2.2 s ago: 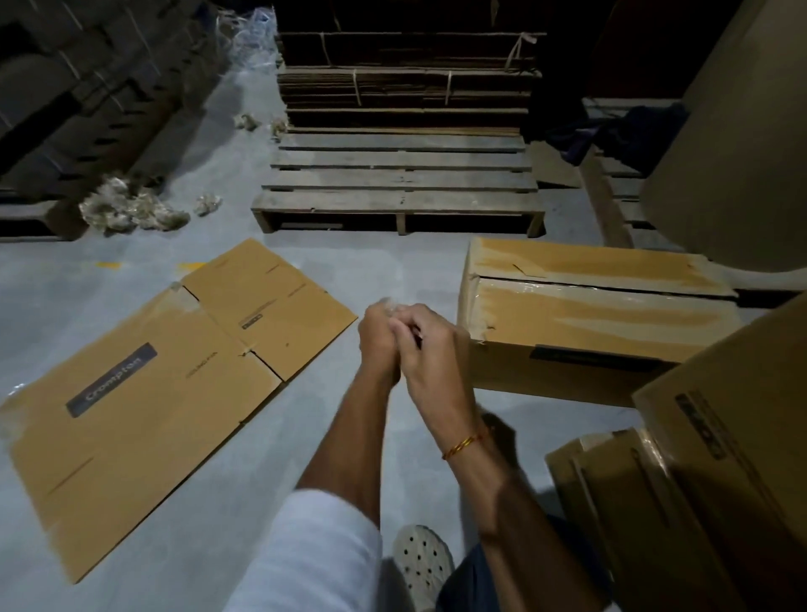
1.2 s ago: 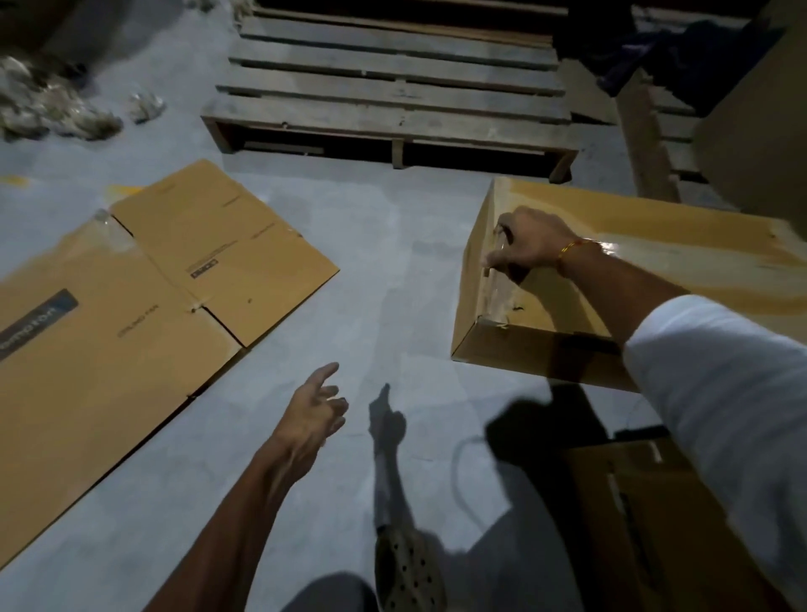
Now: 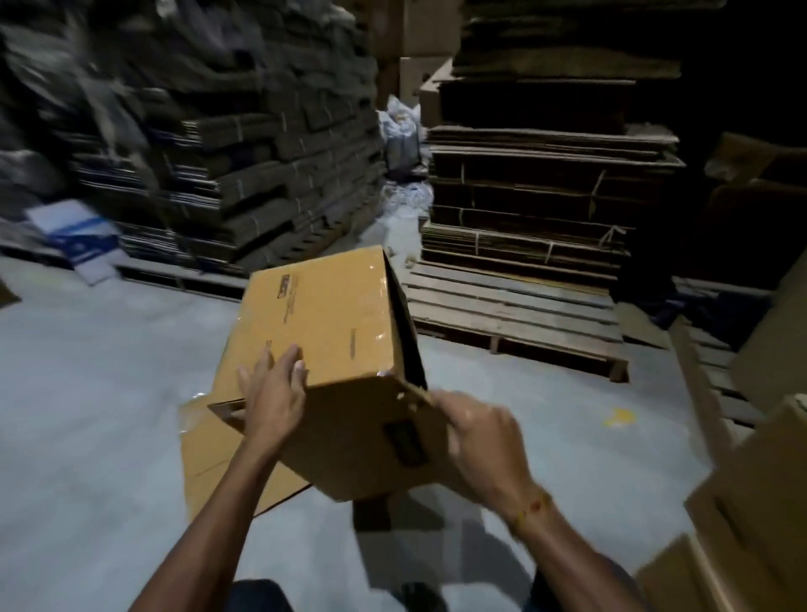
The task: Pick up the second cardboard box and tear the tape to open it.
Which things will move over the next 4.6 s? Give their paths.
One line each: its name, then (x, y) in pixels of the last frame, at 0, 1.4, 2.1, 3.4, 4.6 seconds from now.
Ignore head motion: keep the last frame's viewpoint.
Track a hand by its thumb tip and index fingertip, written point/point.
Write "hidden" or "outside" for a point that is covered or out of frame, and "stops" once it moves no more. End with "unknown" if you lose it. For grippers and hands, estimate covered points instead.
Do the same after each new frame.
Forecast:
brown ceiling fan cardboard box: (334, 372) (311, 474) (286, 458) (426, 447) (442, 499)
left hand: (298, 363)/(296, 348) (384, 516)/(364, 472) (325, 442)/(320, 459) (387, 509)/(383, 550) (367, 516)/(332, 491)
right hand: (443, 412)/(425, 395) (423, 435)/(414, 434) (380, 548)/(355, 533) (540, 441)/(522, 423) (540, 479)/(535, 464)

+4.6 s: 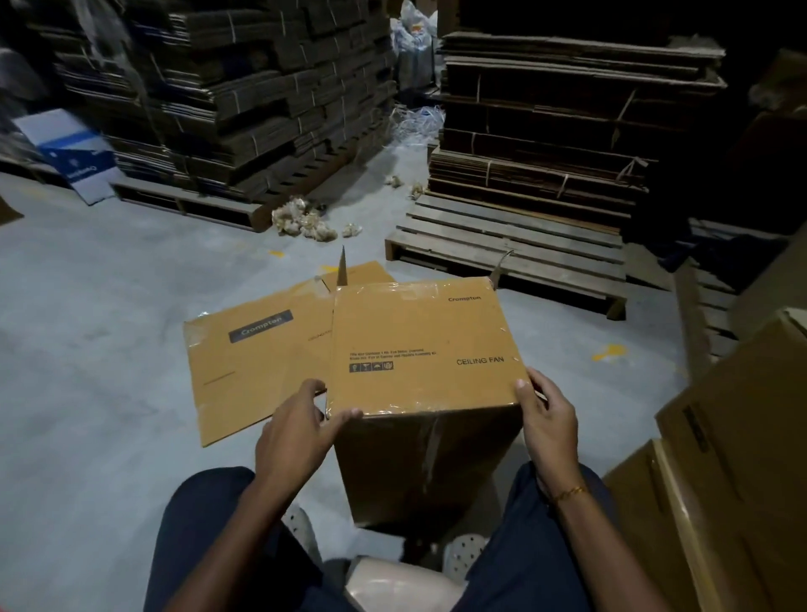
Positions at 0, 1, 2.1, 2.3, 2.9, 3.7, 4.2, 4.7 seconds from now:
brown ceiling fan cardboard box: (426, 391) (374, 412) (390, 414) (390, 414) (393, 419) (389, 418) (384, 421) (394, 419)
small wad of clear tape: hidden hidden hidden (385, 436) (329, 432) (259, 426) hidden hidden
left hand: (355, 404)/(324, 384) (414, 422)/(414, 374) (419, 436)/(439, 404) (380, 389)/(407, 407) (287, 451)/(272, 408) (285, 409)/(277, 430) (287, 416)/(249, 411) (233, 373)/(230, 384)
right hand: (520, 381)/(518, 369) (465, 416)/(466, 423) (409, 430)/(394, 430) (432, 395)/(437, 366) (426, 434)/(428, 403) (412, 431)/(418, 396) (413, 435)/(418, 401) (421, 437)/(427, 403)

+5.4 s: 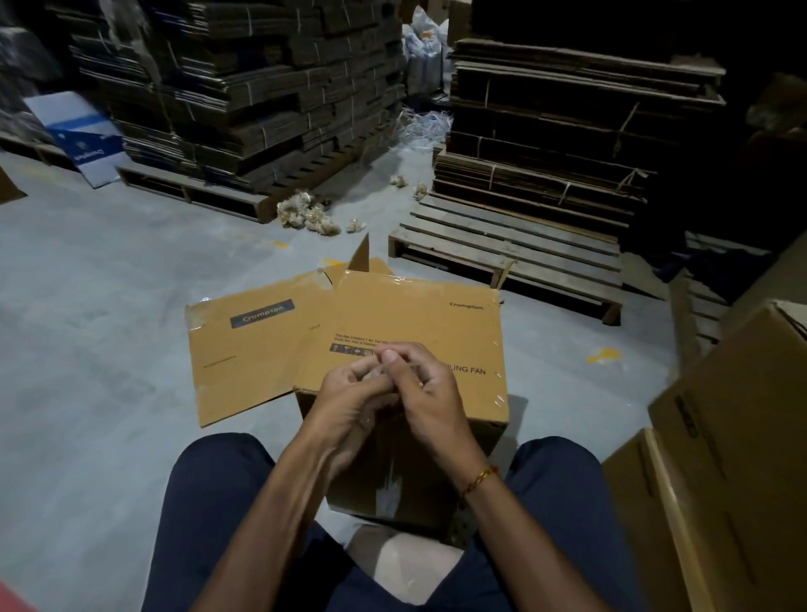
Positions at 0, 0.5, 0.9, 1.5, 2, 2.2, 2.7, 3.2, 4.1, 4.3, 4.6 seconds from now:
small wad of clear tape: (378, 372) (365, 424) (356, 398) (353, 358) (278, 391) (296, 388) (311, 384) hidden hidden hidden hidden
crumpled strip of clear packing tape: (393, 402) (393, 402) (393, 402) (393, 402) (393, 402) (393, 402) (393, 402) (393, 402) (415, 391) (417, 390) (419, 384)
left hand: (406, 376)/(410, 362) (381, 431)/(371, 435) (376, 362)/(388, 363) (356, 342)/(352, 335) (278, 349)/(256, 357) (292, 365)/(267, 350) (344, 359)/(341, 356) (239, 359)/(240, 349) (358, 375)/(347, 333) (359, 374)/(349, 333) (355, 368)/(346, 330)
right hand: (389, 353)/(377, 352) (357, 424)/(355, 422) (381, 364)/(373, 359) (371, 354)/(363, 351) (290, 391)/(275, 381) (285, 388)/(277, 390) (336, 398)/(324, 380) (387, 401)/(391, 371) (407, 362)/(409, 362) (406, 361)/(411, 359) (421, 362)/(414, 359)

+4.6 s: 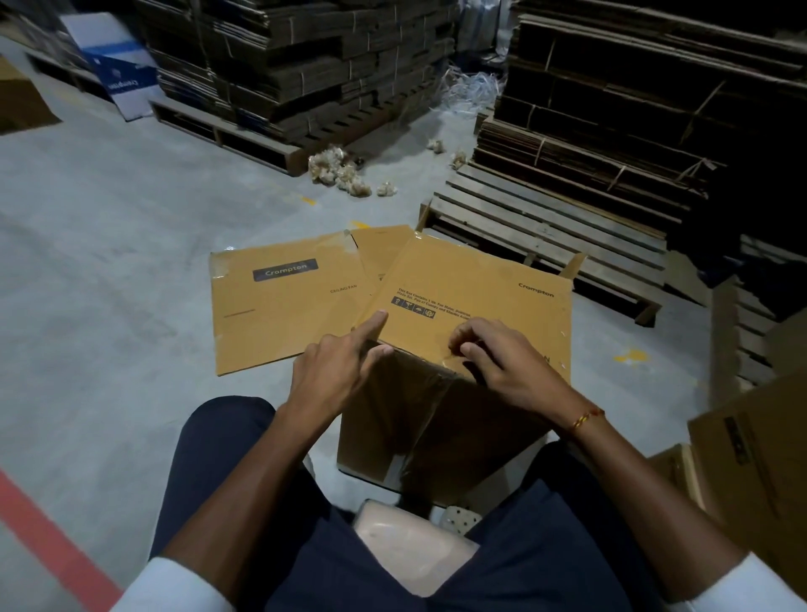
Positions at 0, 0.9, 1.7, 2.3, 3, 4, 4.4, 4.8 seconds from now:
brown ceiling fan cardboard box: (454, 360) (456, 353) (459, 344) (456, 321) (454, 332) (475, 292) (492, 270) (478, 259)
crumpled strip of clear packing tape: (454, 370) (449, 378) (422, 419) (439, 379) (484, 396) (459, 394) (468, 363) (502, 364)
left hand: (387, 344)/(380, 301) (389, 318)/(379, 284) (394, 303)/(380, 281) (395, 255)/(380, 243) (400, 226)/(377, 188) (387, 347)/(356, 342) (411, 348)/(394, 352) (409, 334)/(393, 346)
right hand: (459, 346)/(451, 342) (475, 435)/(466, 406) (429, 427)/(422, 436) (443, 396)/(446, 402) (498, 365)/(493, 388) (450, 419)/(472, 360) (479, 358)/(476, 360) (483, 344)/(495, 365)

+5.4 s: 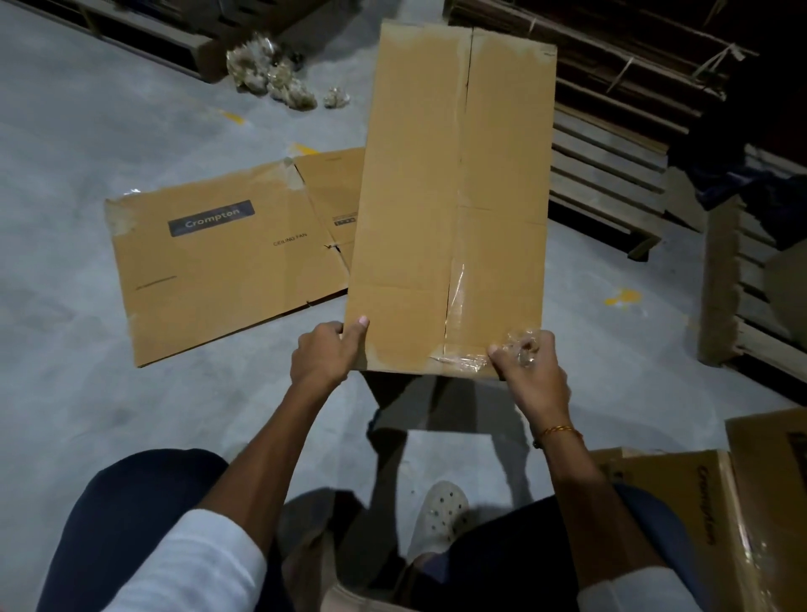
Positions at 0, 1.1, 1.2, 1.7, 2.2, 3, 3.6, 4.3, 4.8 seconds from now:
brown ceiling fan cardboard box: (454, 208) (394, 384) (392, 382) (399, 396) (432, 359) (433, 357) (439, 355) stops
small wad of clear tape: hidden hidden hidden hidden (332, 485) (359, 477) (358, 476) (354, 466) (323, 453)
crumpled strip of clear packing tape: (520, 350) (443, 493) (432, 478) hidden hidden hidden hidden hidden hidden
left hand: (366, 312)/(351, 344) (339, 438)/(338, 441) (288, 426)/(283, 423) (247, 586)/(252, 577) (362, 490)/(365, 455) (391, 474)/(392, 463) (391, 479)/(393, 457) (379, 454)/(375, 471) (347, 464)/(350, 471)
right hand: (492, 345)/(521, 343) (434, 484)/(446, 510) (422, 466)/(430, 476) (287, 594)/(305, 538) (389, 492)/(406, 434) (411, 478)/(432, 426) (412, 481)/(434, 431) (403, 480)/(424, 431) (383, 481)/(402, 426)

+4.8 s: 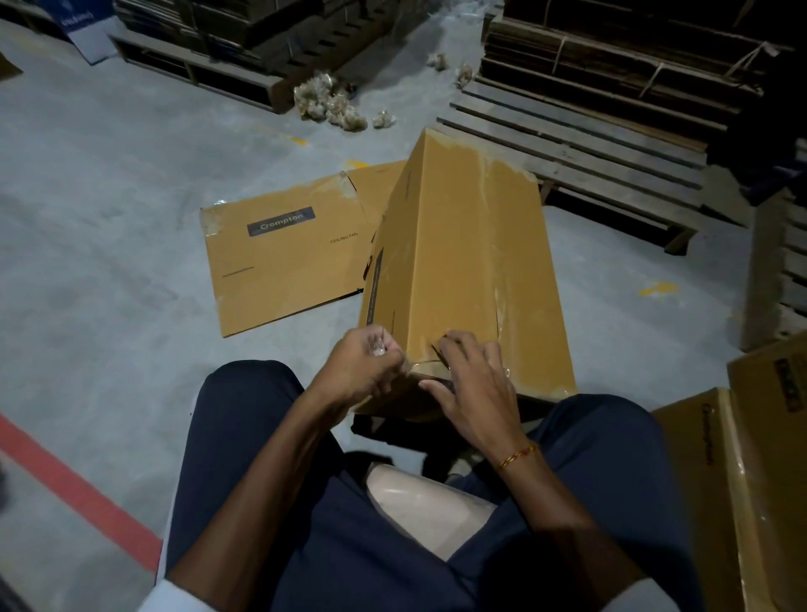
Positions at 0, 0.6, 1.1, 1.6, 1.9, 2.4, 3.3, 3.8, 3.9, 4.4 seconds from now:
brown ceiling fan cardboard box: (464, 284) (442, 288) (435, 280) (440, 285) (438, 283) (433, 285) (391, 281) (368, 283) (367, 284) (346, 278)
crumpled strip of clear packing tape: hidden (435, 387) (471, 369) (480, 384) (474, 393) (474, 408) (546, 364) (436, 370) (431, 377) (428, 369)
left hand: (395, 356)/(397, 360) (381, 392)/(384, 348) (356, 372)/(370, 332) (384, 378)/(387, 359) (448, 365)/(447, 372) (445, 357)/(441, 377) (381, 343)/(379, 360) (326, 343)/(321, 360) (321, 349)/(311, 340) (369, 362)/(365, 320)
right hand: (421, 380)/(435, 343) (439, 349)/(431, 360) (470, 355)/(481, 358) (473, 387)/(492, 392) (464, 391)/(484, 407) (479, 424)/(488, 425) (507, 369)/(545, 368) (434, 381)/(448, 390) (432, 383)/(451, 396) (426, 356)/(418, 344)

